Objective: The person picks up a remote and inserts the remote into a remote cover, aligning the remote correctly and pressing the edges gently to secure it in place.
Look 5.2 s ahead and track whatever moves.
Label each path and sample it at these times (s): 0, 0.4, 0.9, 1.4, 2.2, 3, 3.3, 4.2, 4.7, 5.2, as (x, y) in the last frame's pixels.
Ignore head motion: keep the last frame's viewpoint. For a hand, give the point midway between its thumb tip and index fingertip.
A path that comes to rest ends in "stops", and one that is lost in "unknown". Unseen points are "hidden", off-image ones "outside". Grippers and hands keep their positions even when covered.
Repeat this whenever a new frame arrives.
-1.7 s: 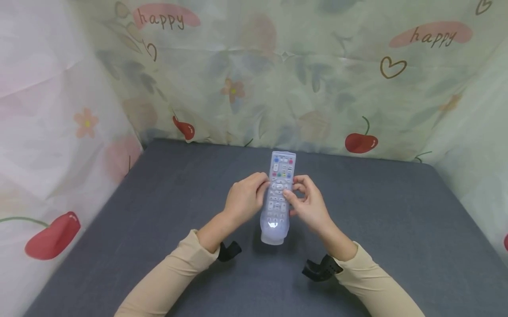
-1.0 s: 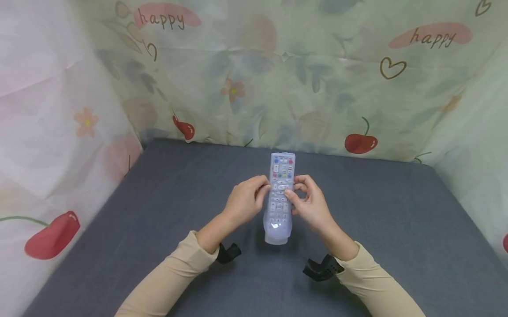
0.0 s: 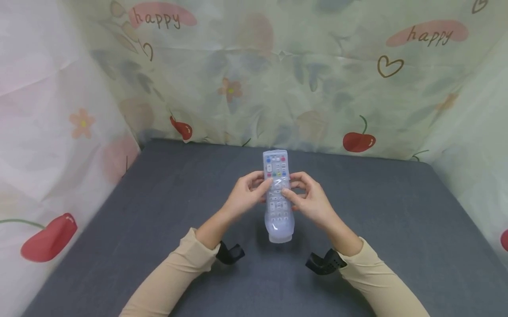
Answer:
right hand: (284, 184) (281, 190) (282, 198) (279, 201) (280, 177) (280, 184) stops

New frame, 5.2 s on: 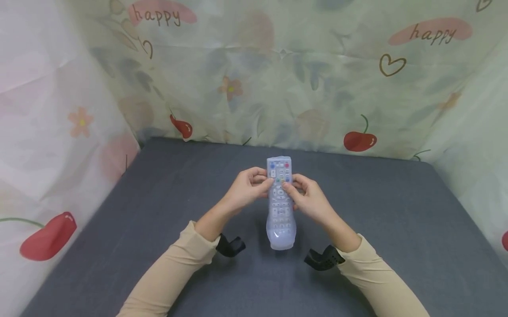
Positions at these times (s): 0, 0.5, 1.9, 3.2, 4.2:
right hand: (281, 181) (276, 195) (290, 180) (290, 179) (283, 181)

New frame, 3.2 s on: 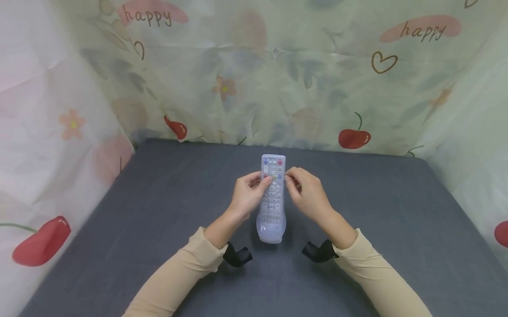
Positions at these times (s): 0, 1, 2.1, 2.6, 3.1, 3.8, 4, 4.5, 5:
left hand: (271, 175) (268, 174) (268, 187) (266, 179) (271, 175) (270, 174) (270, 176) (266, 172) (265, 171)

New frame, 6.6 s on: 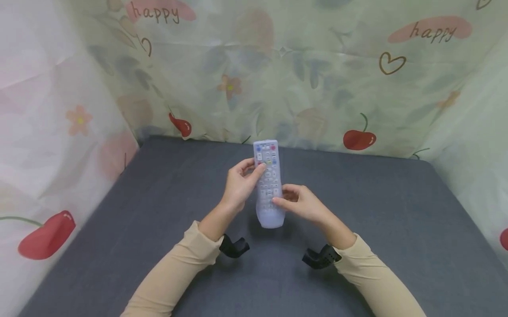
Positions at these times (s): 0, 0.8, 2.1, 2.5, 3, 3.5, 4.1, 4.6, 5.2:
white remote control: (268, 182) (278, 190) (276, 202) (274, 205) (274, 208) (274, 207) (278, 210) (281, 212) (286, 215)
translucent silicone remote cover: (268, 185) (278, 190) (276, 204) (274, 208) (274, 210) (274, 210) (278, 213) (281, 214) (286, 218)
left hand: (263, 162) (269, 179) (275, 181) (274, 175) (278, 179) (280, 177) (282, 177) (283, 173) (290, 180)
right hand: (272, 195) (283, 187) (284, 188) (283, 191) (287, 191) (288, 185) (292, 180) (294, 175) (297, 167)

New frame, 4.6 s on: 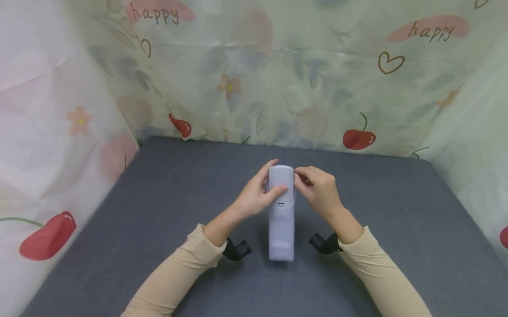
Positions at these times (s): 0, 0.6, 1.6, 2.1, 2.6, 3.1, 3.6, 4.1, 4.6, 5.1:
left hand: (283, 172) (290, 180) (292, 176) (288, 172) (288, 171) (276, 165) (275, 174) (276, 182) (278, 189) (274, 175)

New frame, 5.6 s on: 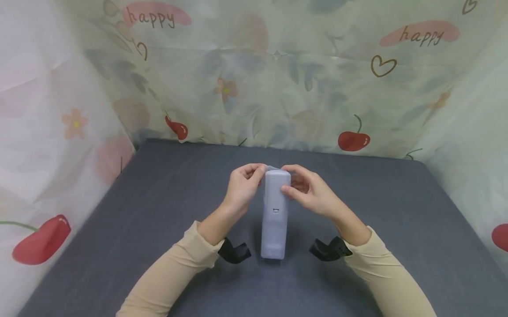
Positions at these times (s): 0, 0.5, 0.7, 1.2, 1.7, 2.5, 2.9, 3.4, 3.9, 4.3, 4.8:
white remote control: (275, 214) (275, 212) (274, 212) (273, 211) (274, 207) (273, 208) (273, 209) (272, 207) (272, 206) (270, 209) (272, 203)
translucent silicone remote cover: (275, 216) (275, 214) (274, 215) (273, 214) (274, 209) (273, 210) (273, 210) (272, 208) (272, 208) (270, 211) (272, 205)
left hand: (266, 168) (265, 170) (265, 172) (266, 173) (273, 179) (275, 182) (275, 182) (275, 177) (275, 176) (272, 176) (268, 172)
right hand: (279, 179) (279, 181) (280, 182) (280, 179) (281, 176) (285, 171) (285, 170) (286, 168) (285, 169) (282, 169) (274, 181)

